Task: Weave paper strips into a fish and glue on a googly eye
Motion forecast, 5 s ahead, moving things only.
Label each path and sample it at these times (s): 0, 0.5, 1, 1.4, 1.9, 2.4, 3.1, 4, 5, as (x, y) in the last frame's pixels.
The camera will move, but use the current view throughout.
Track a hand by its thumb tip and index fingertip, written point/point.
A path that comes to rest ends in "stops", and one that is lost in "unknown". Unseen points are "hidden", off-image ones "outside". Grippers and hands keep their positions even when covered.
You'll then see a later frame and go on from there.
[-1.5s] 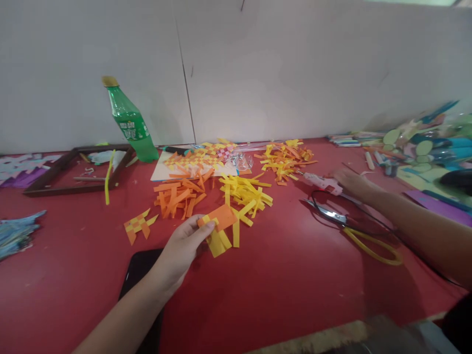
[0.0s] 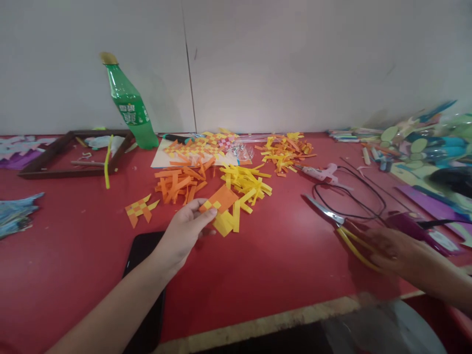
woven orange and yellow paper fish: (221, 208) (212, 201) (209, 194) (211, 198) (216, 204) (247, 241) (245, 242) (219, 207) (219, 206)
scissors with yellow and red handles: (340, 222) (276, 219) (266, 218) (269, 215) (271, 213) (278, 201) (275, 202) (273, 215) (273, 216)
left hand: (221, 207)/(215, 207) (215, 204)/(204, 202) (210, 195)/(200, 198) (213, 201)/(205, 200) (215, 203)/(212, 203) (247, 234)/(245, 238) (243, 235)/(241, 233) (216, 207)/(210, 200) (216, 206)/(206, 200)

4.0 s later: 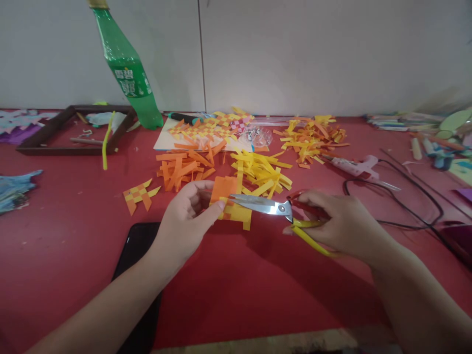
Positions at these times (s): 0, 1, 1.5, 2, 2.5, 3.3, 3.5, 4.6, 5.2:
woven orange and yellow paper fish: (229, 200) (228, 199) (230, 200) (231, 202) (231, 204) (232, 206) (232, 206) (209, 226) (219, 229)
scissors with yellow and red handles: (287, 210) (285, 212) (285, 213) (285, 213) (285, 213) (284, 214) (285, 213) (346, 235) (355, 238)
left hand: (225, 200)/(218, 191) (225, 199)/(213, 190) (227, 201)/(214, 192) (227, 202)/(212, 194) (226, 201)/(212, 193) (227, 206)/(216, 197) (227, 205)/(223, 192) (218, 209)/(216, 209) (226, 209)/(228, 206)
right hand: (286, 224)/(300, 212) (289, 224)/(296, 210) (290, 223)/(297, 211) (284, 222)/(295, 209) (282, 227)/(294, 211) (282, 223)/(294, 211) (284, 220)/(298, 210) (360, 236)/(348, 231) (234, 221)/(237, 215)

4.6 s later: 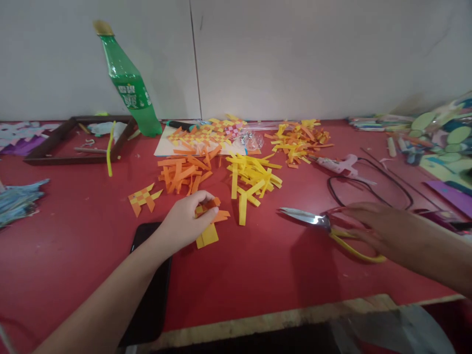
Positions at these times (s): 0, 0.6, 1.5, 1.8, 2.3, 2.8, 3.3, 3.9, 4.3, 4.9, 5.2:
woven orange and yellow paper fish: (209, 222) (217, 225) (210, 210) stops
pile of yellow paper strips: (253, 175) (253, 175) (242, 173) (240, 164) (238, 166) (238, 166) (238, 166) (245, 166) (240, 158) (232, 145) (237, 148)
folded yellow paper strip: (243, 210) (243, 210) (243, 210) (243, 210) (241, 206) (242, 195) stops
left hand: (216, 207)/(214, 207) (223, 206)/(225, 204) (209, 190)/(208, 189) stops
right hand: (339, 225)/(331, 222) (230, 216)/(233, 211) (242, 194)/(227, 175) (234, 174)/(224, 160) (238, 205)/(252, 195) (235, 173)/(241, 173) (254, 158)/(261, 167) (252, 183)/(250, 156) (253, 163)/(249, 160) (235, 166)/(241, 138) (235, 187)/(239, 153)

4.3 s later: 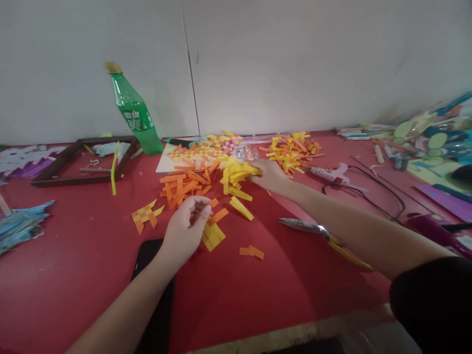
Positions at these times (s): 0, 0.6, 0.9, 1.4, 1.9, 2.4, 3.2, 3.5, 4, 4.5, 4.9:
woven orange and yellow paper fish: (212, 226) (213, 227) (213, 225) (214, 225) (218, 220) (218, 216) (218, 218) (218, 219) (219, 216) (221, 215) (214, 207)
pile of yellow paper strips: (238, 172) (230, 162) (234, 167) stops
folded yellow paper strip: (241, 208) (241, 208) (241, 209) (242, 188) stops
small orange paper scrap: (257, 253) (257, 253) (257, 253) (257, 253) (258, 243) (254, 238) stops
left hand: (209, 206)/(209, 205) (210, 206)/(210, 206) (210, 205)/(209, 206) (209, 206)/(209, 204) (212, 209)/(209, 200) (215, 211)/(208, 201) (215, 211)/(207, 200) (216, 212)/(208, 201) (221, 213)/(218, 206) (219, 212)/(213, 212) (219, 216)/(212, 210)
right hand: (251, 176)/(247, 173) (234, 180)/(238, 153) (235, 200)/(237, 168) (232, 185)/(236, 152) (258, 245)/(257, 248) (253, 228)/(253, 227) (293, 224)/(296, 222) (292, 226)/(295, 226) (299, 219)/(305, 215) (346, 228)/(337, 226) (347, 242)/(332, 226)

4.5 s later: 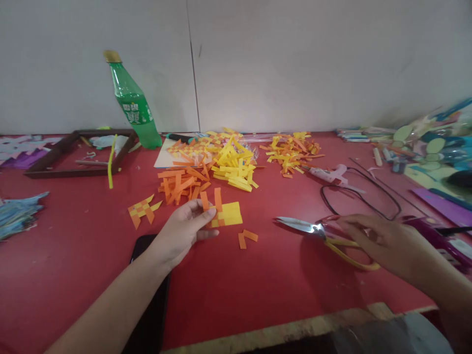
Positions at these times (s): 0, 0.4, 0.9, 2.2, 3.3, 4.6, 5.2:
woven orange and yellow paper fish: (219, 211) (211, 203) (207, 197) (206, 197) (206, 200) (214, 207) (220, 216)
scissors with yellow and red handles: (322, 231) (323, 231) (274, 212) (264, 218) (262, 222) hidden (301, 216)
left hand: (217, 209)/(211, 209) (217, 213)/(209, 206) (215, 206)/(199, 202) (213, 203)/(198, 203) (213, 203)/(201, 205) (221, 209)/(214, 209) (229, 218)/(225, 217)
right hand: (342, 228)/(333, 226) (342, 242)/(328, 226) (279, 223)/(280, 211) (272, 224)/(273, 217) (267, 227)/(274, 221) unknown

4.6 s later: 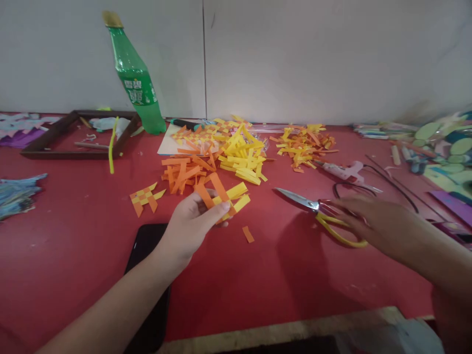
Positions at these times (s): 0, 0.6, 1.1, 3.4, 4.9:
woven orange and yellow paper fish: (223, 199) (228, 209) (224, 202) (225, 207) (228, 216)
scissors with yellow and red handles: hidden (327, 214) (327, 214) (310, 249) (305, 266)
left hand: (231, 201)/(222, 201) (239, 212)/(234, 210) (233, 205)/(226, 204) (234, 203)/(226, 200) (236, 210)/(226, 207)

